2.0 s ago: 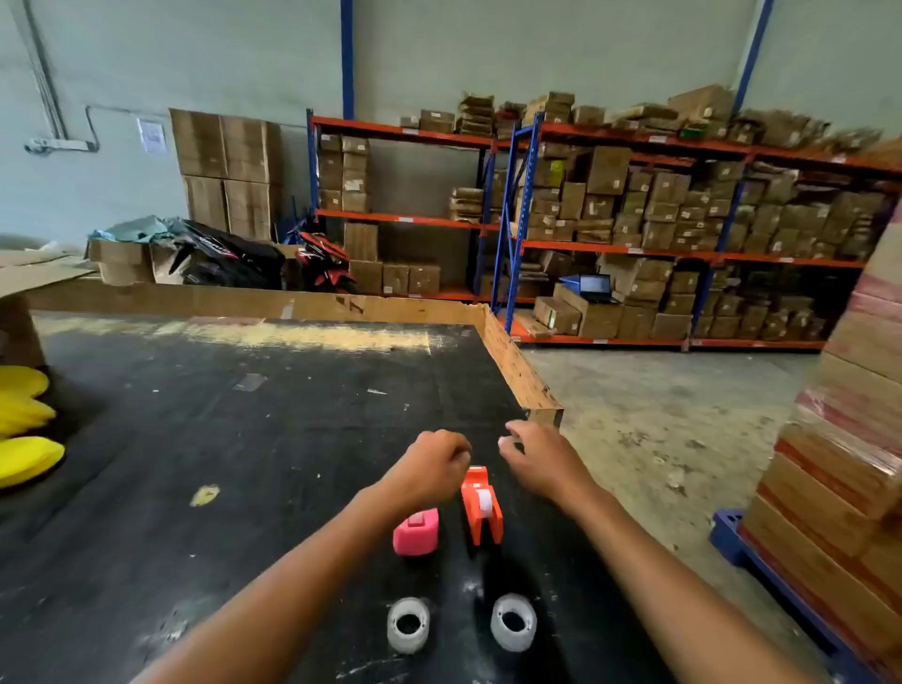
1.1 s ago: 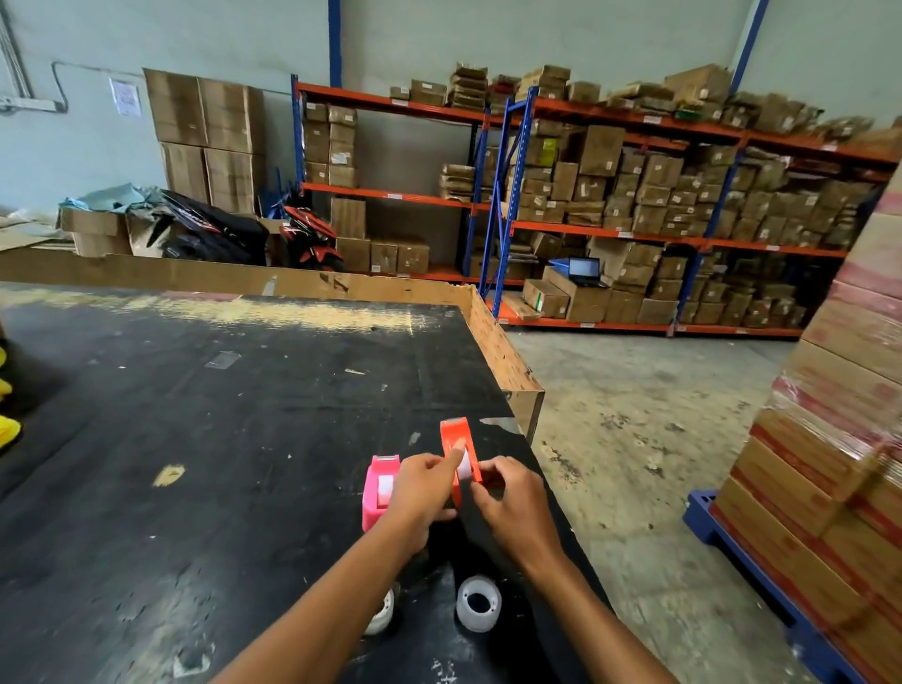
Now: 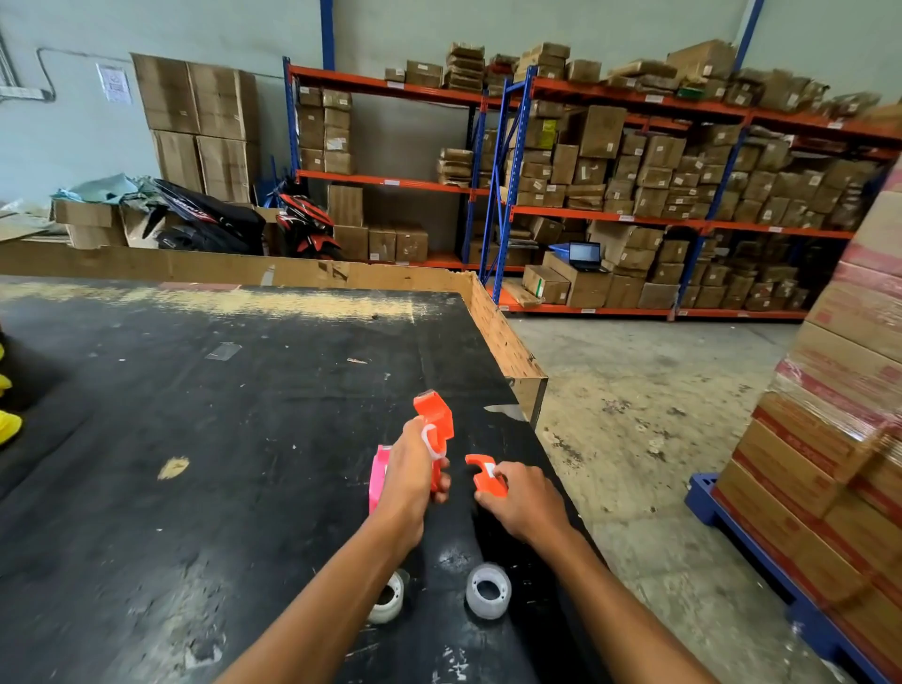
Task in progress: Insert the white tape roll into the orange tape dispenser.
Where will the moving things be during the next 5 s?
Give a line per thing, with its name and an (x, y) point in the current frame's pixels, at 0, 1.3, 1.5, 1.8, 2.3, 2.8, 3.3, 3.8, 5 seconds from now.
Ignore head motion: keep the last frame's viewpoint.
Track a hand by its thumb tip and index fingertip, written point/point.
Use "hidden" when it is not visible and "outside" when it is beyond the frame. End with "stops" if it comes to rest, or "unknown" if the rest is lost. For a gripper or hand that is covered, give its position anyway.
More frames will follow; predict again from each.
orange tape dispenser body: (434, 434) (445, 532) (439, 539) (447, 545) (478, 546) (456, 506) (421, 465) (406, 451) (395, 433)
orange dispenser side plate: (486, 477) (502, 498) (502, 498) (502, 498) (502, 498) (502, 498) (488, 475) (444, 433) (417, 434)
white tape roll: (488, 590) (486, 588) (486, 583) (468, 527) (489, 534) (447, 500) (420, 469) (413, 458) (402, 442)
empty white tape core: (431, 441) (543, 601) stops
left hand: (429, 429)/(442, 444) (425, 508)/(459, 536) (417, 513)/(458, 540) (429, 514)/(465, 536) (469, 504)/(490, 523) (438, 476)/(469, 490) (407, 454)/(426, 462) (398, 436)/(414, 448) (394, 423)/(420, 438)
right hand: (475, 493)/(493, 493) (486, 600)/(492, 551) (475, 599)/(494, 581) (479, 558)/(467, 511) (505, 572)/(484, 497) (462, 529)/(444, 464) (478, 481)/(494, 483) (443, 446)/(440, 430) (414, 451)/(404, 432)

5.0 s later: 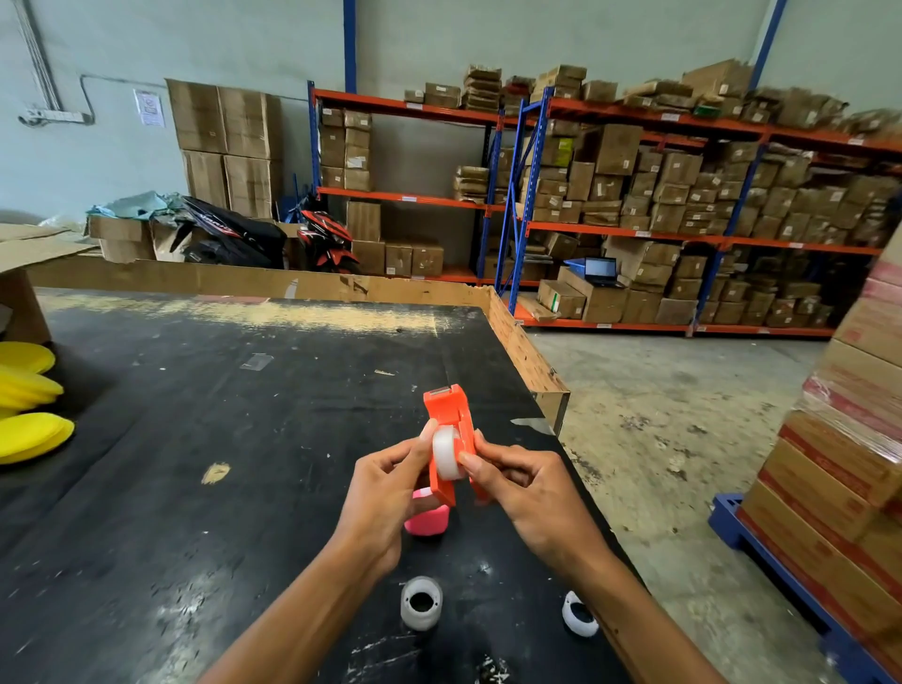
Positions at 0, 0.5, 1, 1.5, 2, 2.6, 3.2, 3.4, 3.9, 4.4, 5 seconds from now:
orange tape dispenser body: (445, 441) (445, 442) (456, 436) (447, 432) (460, 421) (463, 407) (448, 405) (447, 412) (449, 406) (469, 396) (465, 402)
orange dispenser side plate: (468, 443) (468, 444) (476, 437) (464, 431) (481, 425) (483, 408) (469, 414) (466, 416) (463, 416) (489, 400) (483, 404)
white tape roll: (447, 451) (444, 455) (445, 453) (436, 452) (456, 433) (465, 420) hidden hidden hidden (472, 413) (465, 419)
left hand: (438, 432)/(463, 448) (434, 430)/(447, 408) (448, 400)/(471, 420) (446, 403)/(461, 417) (437, 419)/(458, 404) (448, 408)/(460, 386) (473, 380)/(474, 388) (469, 390)/(469, 393) (464, 368)/(456, 379) (449, 387)/(461, 363) (449, 398)/(455, 369)
right hand: (463, 459)/(454, 441) (455, 440)/(462, 387) (457, 442)/(486, 375) (445, 439)/(451, 419) (471, 417)/(474, 407) (487, 402)/(463, 403) (451, 429)/(464, 381) (446, 440)/(467, 385) (439, 458)/(477, 387) (489, 424)/(486, 383) (474, 413)/(488, 351)

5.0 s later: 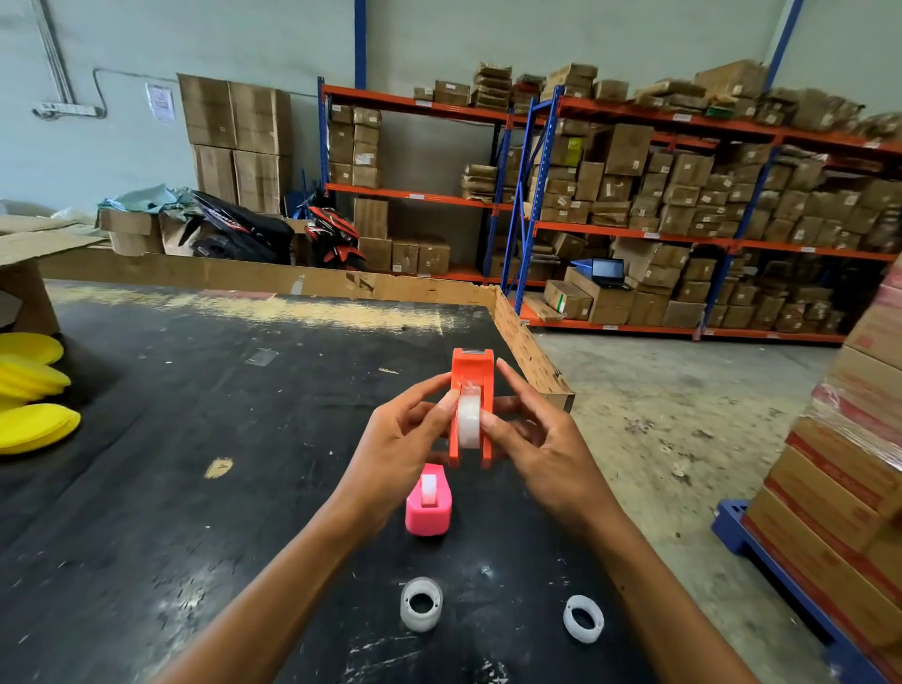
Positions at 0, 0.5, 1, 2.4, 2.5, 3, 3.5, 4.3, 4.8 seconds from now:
orange tape dispenser body: (469, 403) (463, 393) (474, 420) (467, 450) (469, 464) (483, 456) (488, 455) (494, 448) (513, 462)
orange dispenser side plate: (488, 406) (483, 394) (491, 424) (483, 465) (487, 475) (499, 460) (503, 459) (506, 453) (527, 465)
white tape roll: (469, 420) (467, 408) (475, 435) (462, 456) (468, 456) (477, 465) (479, 463) (485, 455) (518, 471)
left hand: (454, 399)/(460, 369) (449, 390)/(452, 349) (459, 416)/(462, 381) (451, 429)/(478, 411) (458, 445)/(499, 434) (496, 488)/(484, 427) (495, 488)/(490, 426) (506, 469)/(483, 428) (526, 510)/(531, 482)
right hand: (479, 415)/(494, 352) (478, 402)/(483, 345) (490, 420)/(491, 382) (471, 428)/(461, 417) (475, 425)/(468, 412) (513, 397)/(504, 380) (517, 398)/(512, 389) (536, 404)/(521, 408) (528, 454)/(515, 479)

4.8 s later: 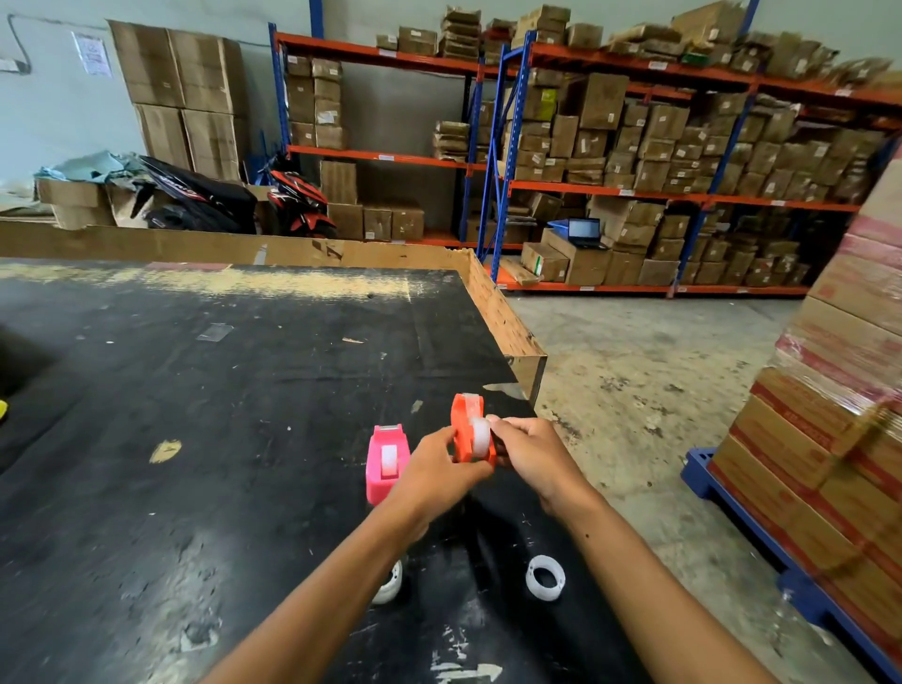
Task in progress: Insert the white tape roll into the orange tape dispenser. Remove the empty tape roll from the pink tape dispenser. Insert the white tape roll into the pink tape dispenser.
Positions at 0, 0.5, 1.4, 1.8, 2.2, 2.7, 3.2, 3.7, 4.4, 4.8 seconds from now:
orange tape dispenser body: (469, 429) (475, 444) (417, 459) stops
orange dispenser side plate: (486, 430) (491, 449) hidden hidden (436, 480) stops
white tape roll: (479, 437) (477, 455) hidden hidden hidden hidden hidden hidden (454, 460) (454, 460)
empty white tape core: (389, 460) (389, 460) (388, 458) (389, 456) (398, 427) (391, 431) (376, 432) (379, 457) (443, 587) (443, 588)
clear plastic spindle: hidden hidden hidden hidden (396, 428) (387, 431) (369, 436) (365, 465) (349, 495) (335, 503)
left hand: (486, 476)/(492, 447) (483, 497)/(493, 471) (386, 488)/(362, 423) (403, 495)/(399, 442) (405, 492)/(390, 443) (374, 422)/(393, 426) (358, 430)/(375, 434) (366, 455)/(382, 470) (346, 481)/(349, 488) (333, 496)/(341, 489)
right hand: (489, 419)/(476, 445) (483, 445)/(482, 470) (395, 457)/(383, 454) (393, 470)/(388, 461) (393, 441)/(396, 423) (383, 452)/(380, 410) (364, 447)/(372, 426) (359, 479)/(360, 452) (428, 616)/(439, 565) (358, 588)/(387, 534)

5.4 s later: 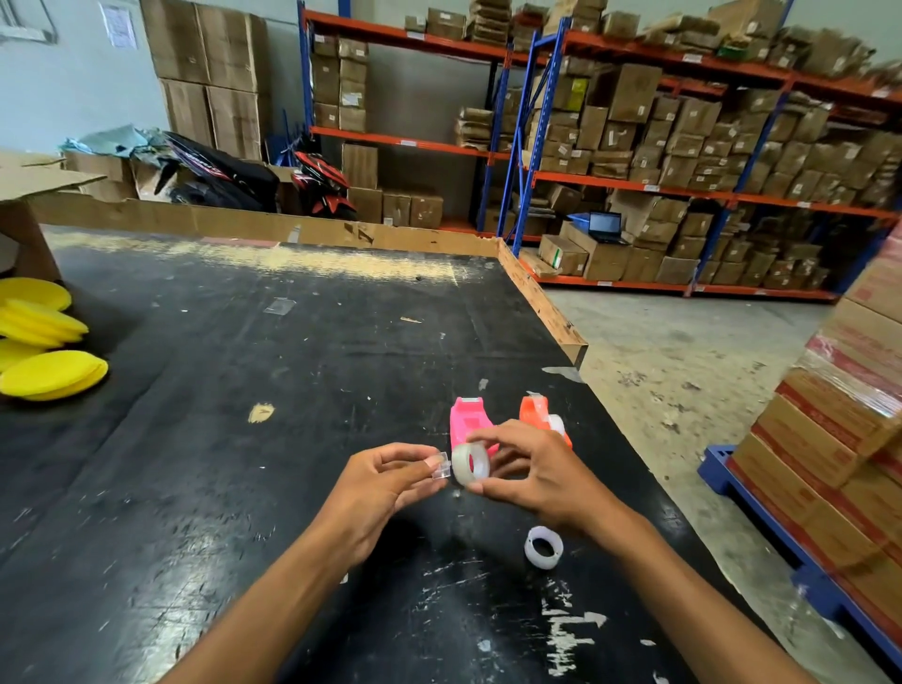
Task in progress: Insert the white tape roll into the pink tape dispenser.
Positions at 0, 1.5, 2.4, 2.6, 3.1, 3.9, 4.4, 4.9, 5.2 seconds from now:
white tape roll: (469, 464) (482, 440) (490, 421) (483, 417) (477, 427) stops
clear plastic spindle: (441, 465) (481, 442) (488, 421) (481, 417) hidden hidden hidden hidden hidden
left hand: (437, 463)/(439, 456) (485, 439)/(490, 432) (455, 424)/(478, 417) (459, 437)/(466, 413) (486, 464)/(460, 396) (487, 466)/(451, 382) stops
right hand: (470, 488)/(460, 441) (472, 465)/(480, 392) (486, 423)/(482, 421) (485, 418)/(491, 428) (473, 420)/(479, 430) (477, 407)/(483, 426) (470, 419)/(466, 426) (472, 413)/(475, 412) (469, 391)/(466, 392)

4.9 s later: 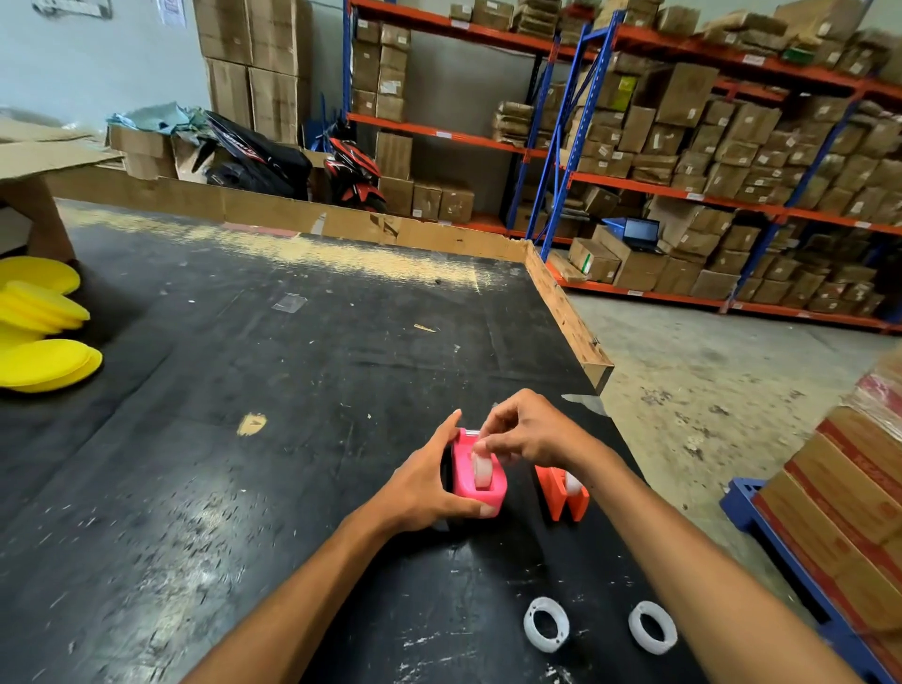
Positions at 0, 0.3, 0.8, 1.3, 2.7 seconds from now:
left hand: (492, 514)/(459, 409) (494, 513)/(458, 410) (495, 511)/(467, 417) (497, 511)/(466, 415) (566, 648)/(560, 596)
right hand: (478, 449)/(481, 448) (478, 422)/(474, 423) (470, 425)/(471, 432) (472, 422)/(475, 434) (642, 638)/(626, 595)

